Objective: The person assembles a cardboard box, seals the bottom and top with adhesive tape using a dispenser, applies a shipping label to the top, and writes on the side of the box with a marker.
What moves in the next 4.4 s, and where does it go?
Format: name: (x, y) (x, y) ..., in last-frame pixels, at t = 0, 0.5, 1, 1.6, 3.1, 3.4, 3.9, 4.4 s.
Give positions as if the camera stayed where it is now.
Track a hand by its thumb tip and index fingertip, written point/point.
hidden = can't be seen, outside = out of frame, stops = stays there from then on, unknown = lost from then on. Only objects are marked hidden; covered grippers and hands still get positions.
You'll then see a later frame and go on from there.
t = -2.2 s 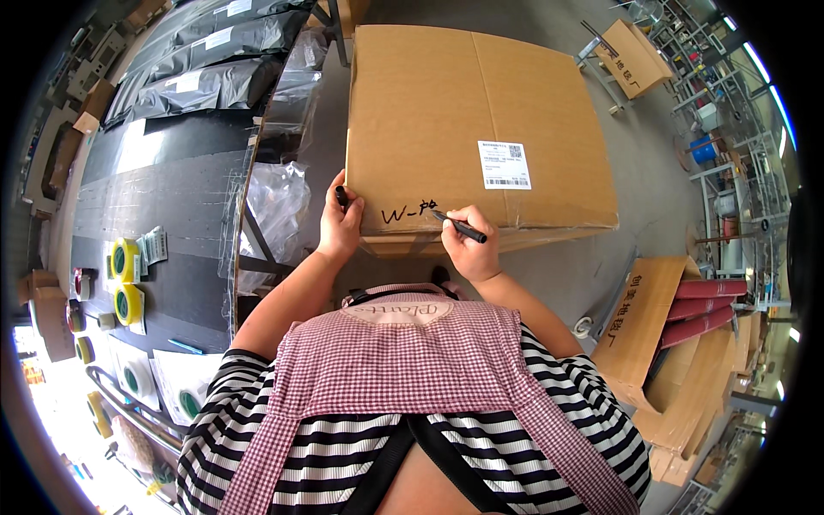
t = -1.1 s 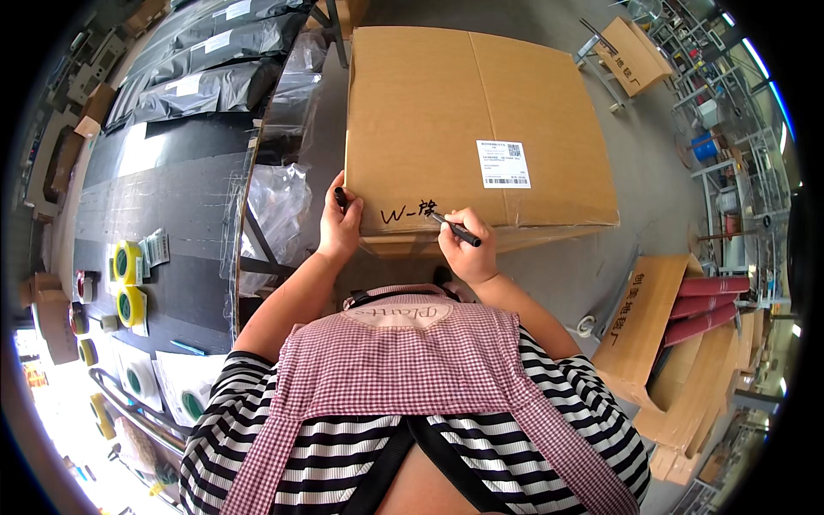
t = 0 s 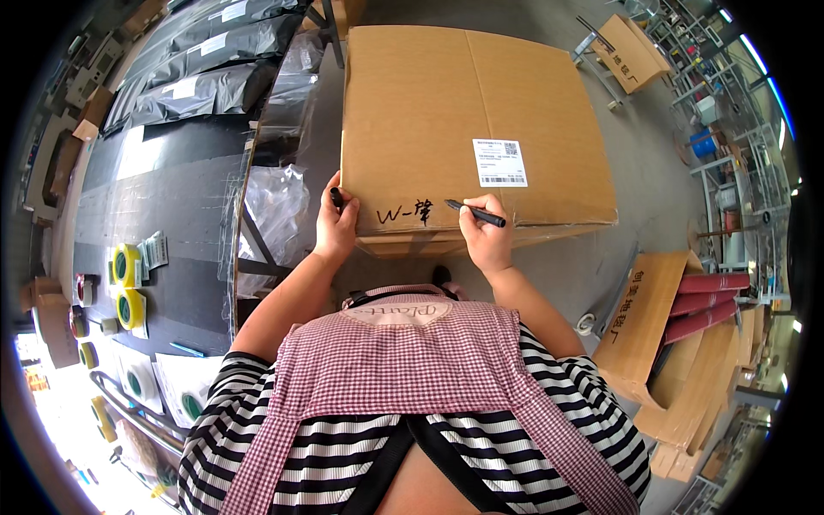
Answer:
black marker pen: (476, 212) (467, 218) (471, 225) (482, 224) (485, 222) (490, 215) (494, 216) (499, 216)
right hand: (462, 208)/(467, 209) (455, 215)/(462, 213) (455, 222)/(463, 220) (469, 220)/(476, 220) (475, 219)/(480, 218) (480, 210)/(485, 210) stops

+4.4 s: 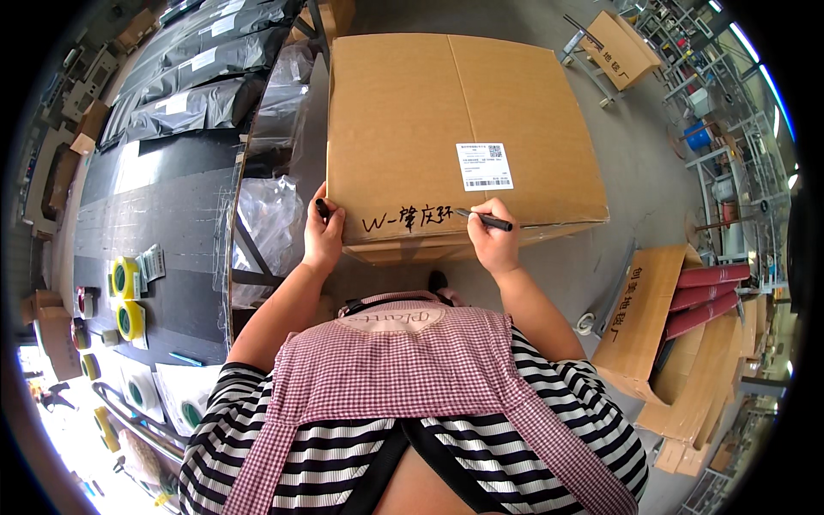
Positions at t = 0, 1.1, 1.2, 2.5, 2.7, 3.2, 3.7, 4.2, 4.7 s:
black marker pen: (484, 219) (499, 213) (498, 214) (506, 211) (504, 217) (505, 217) (509, 212) (524, 205) (515, 209)
left hand: (342, 211)/(330, 187) (346, 207)/(340, 206) stops
right hand: (470, 215)/(475, 216) (487, 210)/(492, 207) (486, 211)/(491, 208) (494, 208)/(500, 207) (492, 213)/(498, 212) (495, 212)/(500, 211) (497, 207)/(501, 206) (514, 202)/(514, 201) (505, 204)/(510, 203)

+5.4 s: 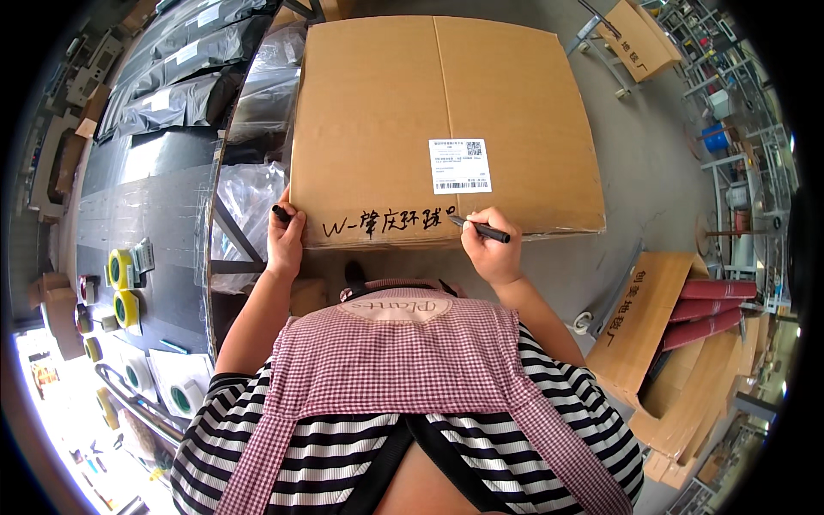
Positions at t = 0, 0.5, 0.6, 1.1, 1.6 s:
black marker pen: (480, 228) (478, 228) (477, 230) (482, 230) (500, 220)
right hand: (469, 220)/(476, 221) (467, 225)/(475, 223) (466, 225)/(474, 225) (470, 226)/(477, 225) (487, 213)/(491, 216)

